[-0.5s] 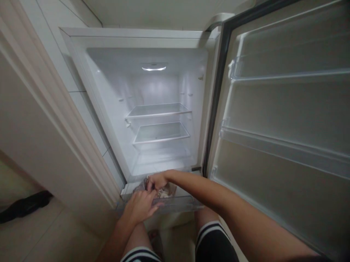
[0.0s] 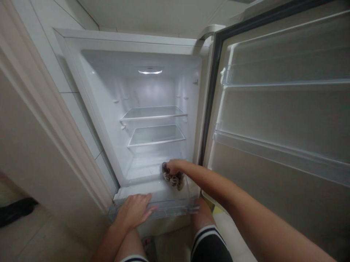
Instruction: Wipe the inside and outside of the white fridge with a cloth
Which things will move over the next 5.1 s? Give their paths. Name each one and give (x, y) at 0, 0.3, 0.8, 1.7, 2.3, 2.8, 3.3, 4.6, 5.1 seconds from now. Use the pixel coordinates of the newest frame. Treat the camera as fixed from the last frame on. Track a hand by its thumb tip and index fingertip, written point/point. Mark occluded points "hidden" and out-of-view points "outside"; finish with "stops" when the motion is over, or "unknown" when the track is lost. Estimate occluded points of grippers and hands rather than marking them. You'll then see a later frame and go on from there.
brown and cream patterned cloth: (173, 177) (166, 167) (141, 174) (166, 166) (146, 184) (167, 172) (154, 143) (157, 138) (152, 131)
clear plastic fridge drawer: (157, 202) (156, 202) (156, 204) (158, 208) (162, 203) (158, 191) (159, 173) (163, 165) (163, 165)
left hand: (154, 207)/(148, 203) (154, 209)/(149, 204) (155, 207)/(150, 203) (156, 217)/(150, 212) (161, 208)/(155, 202) (161, 196)/(155, 192) (159, 178)/(153, 174) (156, 139)/(156, 134) (156, 129)/(151, 127)
right hand: (166, 174)/(168, 171) (160, 172)/(161, 165) (140, 183)/(136, 179) (164, 173)/(163, 166) (146, 192)/(139, 192) (170, 185)/(163, 175) (156, 154)/(153, 147) (162, 197)/(165, 183) (162, 188)/(165, 184)

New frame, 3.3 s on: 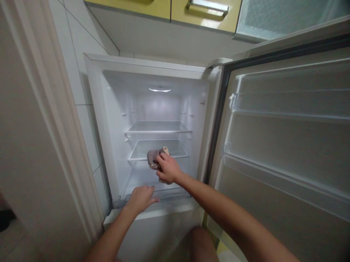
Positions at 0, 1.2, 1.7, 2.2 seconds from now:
brown and cream patterned cloth: (157, 159) (159, 153) (154, 145) (175, 143)
clear plastic fridge drawer: (159, 194) (163, 184) stops
left hand: (158, 200)/(152, 194) (158, 154)/(159, 149) (159, 143)/(154, 140) (182, 146)/(179, 142)
right hand: (157, 171)/(155, 163) (159, 224)/(164, 206) (160, 212)/(163, 207) unknown

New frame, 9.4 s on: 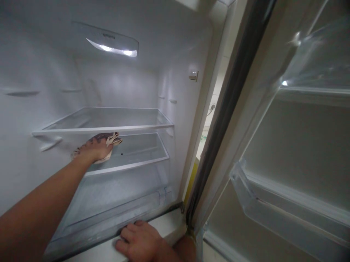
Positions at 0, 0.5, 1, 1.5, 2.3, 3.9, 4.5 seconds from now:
brown and cream patterned cloth: hidden (146, 142) (135, 160) (127, 159) (126, 160) (54, 165) (67, 156)

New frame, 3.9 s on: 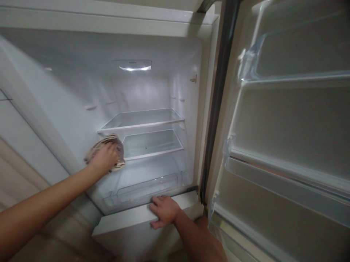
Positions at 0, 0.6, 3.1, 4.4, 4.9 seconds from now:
brown and cream patterned cloth: (108, 151) (113, 147) (135, 138) hidden (156, 176)
left hand: (117, 158)/(124, 156) (117, 149)/(120, 142) (143, 137)/(143, 134) unknown

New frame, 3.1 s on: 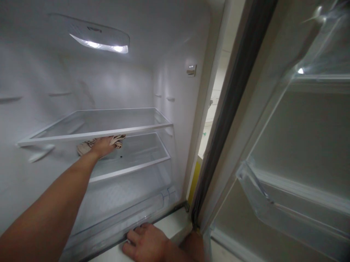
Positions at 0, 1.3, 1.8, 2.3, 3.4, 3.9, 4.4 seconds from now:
brown and cream patterned cloth: (104, 145) hidden (133, 211) (116, 168) (113, 173) (109, 172) (113, 193)

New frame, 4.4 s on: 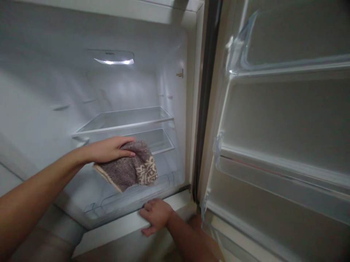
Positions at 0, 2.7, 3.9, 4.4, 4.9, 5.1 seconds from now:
brown and cream patterned cloth: (130, 167) hidden (159, 121) (158, 121) (145, 121) (144, 121)

